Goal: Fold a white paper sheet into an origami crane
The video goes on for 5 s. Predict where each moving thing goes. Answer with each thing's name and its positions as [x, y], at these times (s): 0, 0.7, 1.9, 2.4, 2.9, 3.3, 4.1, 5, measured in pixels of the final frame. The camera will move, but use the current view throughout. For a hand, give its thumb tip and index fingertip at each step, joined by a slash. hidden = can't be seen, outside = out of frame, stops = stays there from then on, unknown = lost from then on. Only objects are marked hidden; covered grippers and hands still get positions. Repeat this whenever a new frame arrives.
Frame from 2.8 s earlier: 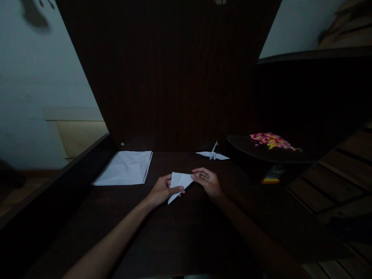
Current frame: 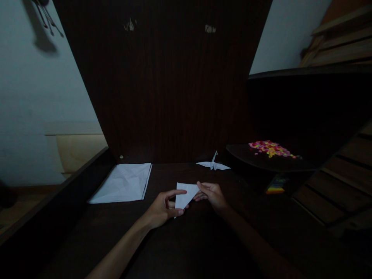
partly folded white paper: [184, 195] [186, 191] [186, 208] [187, 199] [189, 196] [188, 195] [181, 204] [180, 210]
left hand: [186, 213]/[186, 192] [185, 208]/[184, 195] [182, 199]/[182, 188] [182, 198]/[181, 185] [184, 202]/[184, 187] [182, 200]/[182, 184] [183, 200]/[184, 191] [181, 201]/[184, 199]
right hand: [197, 182]/[196, 191] [192, 188]/[191, 193] [190, 192]/[186, 198] [188, 193]/[186, 193] [195, 183]/[190, 188] [194, 186]/[189, 187] [188, 196]/[187, 199] [188, 194]/[187, 200]

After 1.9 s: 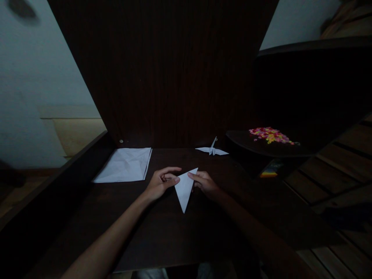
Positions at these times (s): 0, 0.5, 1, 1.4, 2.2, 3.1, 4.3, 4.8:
partly folded white paper: [185, 188] [185, 180] [188, 178] [187, 177] [180, 184] [179, 189] [178, 191] [177, 192]
left hand: [181, 180]/[181, 170] [181, 179]/[180, 168] [182, 183]/[183, 170] [180, 181]/[181, 167] [182, 181]/[183, 173] [180, 181]/[182, 180] [180, 183]/[181, 182] [180, 182]/[181, 183]
right hand: [188, 174]/[184, 180] [187, 175]/[185, 175] [193, 166]/[188, 171] [193, 168]/[187, 170] [187, 178]/[186, 180] [186, 175]/[186, 181] stops

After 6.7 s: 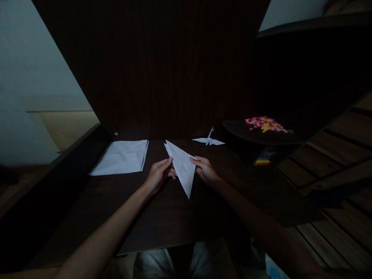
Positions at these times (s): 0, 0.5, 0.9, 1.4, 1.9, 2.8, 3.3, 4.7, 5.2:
partly folded white paper: [183, 166] [184, 167] [184, 167] [183, 168] [176, 167] [172, 167] [173, 168] [171, 168] [176, 171]
left hand: [174, 159]/[177, 165] [176, 162]/[176, 167] [177, 164]/[175, 168] [177, 165]/[176, 161] [169, 168]/[164, 157] [168, 172]/[175, 174] [174, 176]/[177, 178] [179, 177]/[185, 177] [180, 179]/[183, 178]
right hand: [190, 159]/[191, 164] [189, 160]/[190, 164] [190, 160]/[189, 163] [190, 159]/[189, 163] [187, 164]/[187, 161] [183, 172]/[179, 170] [182, 173]/[179, 167] [184, 174]/[182, 159] [187, 163]/[180, 161]

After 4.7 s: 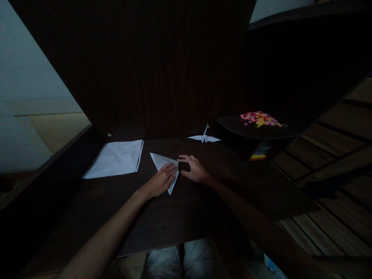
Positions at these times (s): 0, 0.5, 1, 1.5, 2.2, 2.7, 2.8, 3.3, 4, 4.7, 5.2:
partly folded white paper: [167, 167] [171, 170] [170, 170] [170, 171] [171, 170] [172, 170] [172, 170] [172, 171] [171, 168] [173, 164] [171, 156]
left hand: [175, 175]/[180, 176] [176, 178]/[179, 176] [162, 168]/[160, 177] [174, 176]/[174, 164] [176, 178]/[172, 161] [174, 176]/[168, 163] [172, 172]/[167, 163] [168, 167]/[166, 166] [167, 170]/[169, 159] [174, 180]/[175, 159] [170, 164]/[171, 154]
right hand: [180, 172]/[177, 158] [182, 161]/[176, 160] [178, 171]/[173, 165] [177, 174]/[174, 163] [178, 175]/[177, 160] [178, 175]/[179, 158] [178, 175]/[179, 158] [178, 176]/[178, 160] [176, 170]/[175, 158] [181, 158]/[178, 153] [187, 153]/[183, 144]

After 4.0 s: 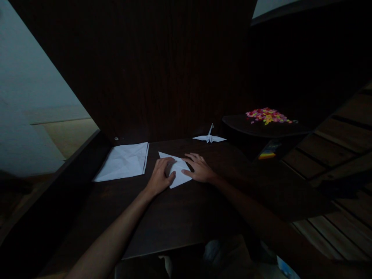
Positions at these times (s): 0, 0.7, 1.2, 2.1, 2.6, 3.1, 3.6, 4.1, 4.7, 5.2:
partly folded white paper: [177, 170] [179, 166] [176, 158] [173, 159] [179, 165] [186, 167] stops
left hand: [173, 172]/[174, 161] [180, 182]/[180, 161] [175, 165]/[176, 156] [165, 161]/[159, 153] [171, 171]/[173, 156] [178, 170]/[180, 167] [174, 169]/[173, 157] [173, 167]/[173, 160] [173, 168]/[171, 159] [174, 171]/[172, 155]
right hand: [181, 172]/[180, 159] [186, 160]/[183, 154] [192, 154]/[188, 146] [185, 160]/[186, 153] [188, 164]/[187, 151] [188, 166]/[189, 158] [189, 164]/[190, 155] [190, 164]/[188, 151] [189, 165]/[188, 152] [187, 163]/[190, 149]

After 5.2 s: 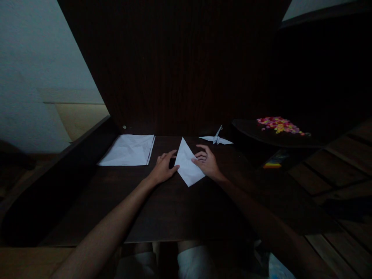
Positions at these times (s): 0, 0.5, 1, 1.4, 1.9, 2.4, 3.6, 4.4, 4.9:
left hand: [178, 166]/[178, 150] [178, 166]/[179, 151] [181, 171]/[181, 153] [182, 171]/[182, 155] [183, 172]/[184, 162] [179, 166]/[181, 153] [171, 164]/[181, 160] [176, 170]/[185, 162] [183, 172]/[184, 160]
right hand: [192, 160]/[197, 147] [191, 164]/[195, 145] [192, 169]/[194, 146] [193, 171]/[196, 144] [192, 170]/[197, 145] [195, 170]/[196, 144] [190, 171]/[185, 156] [196, 157]/[191, 157] [187, 176]/[183, 161]

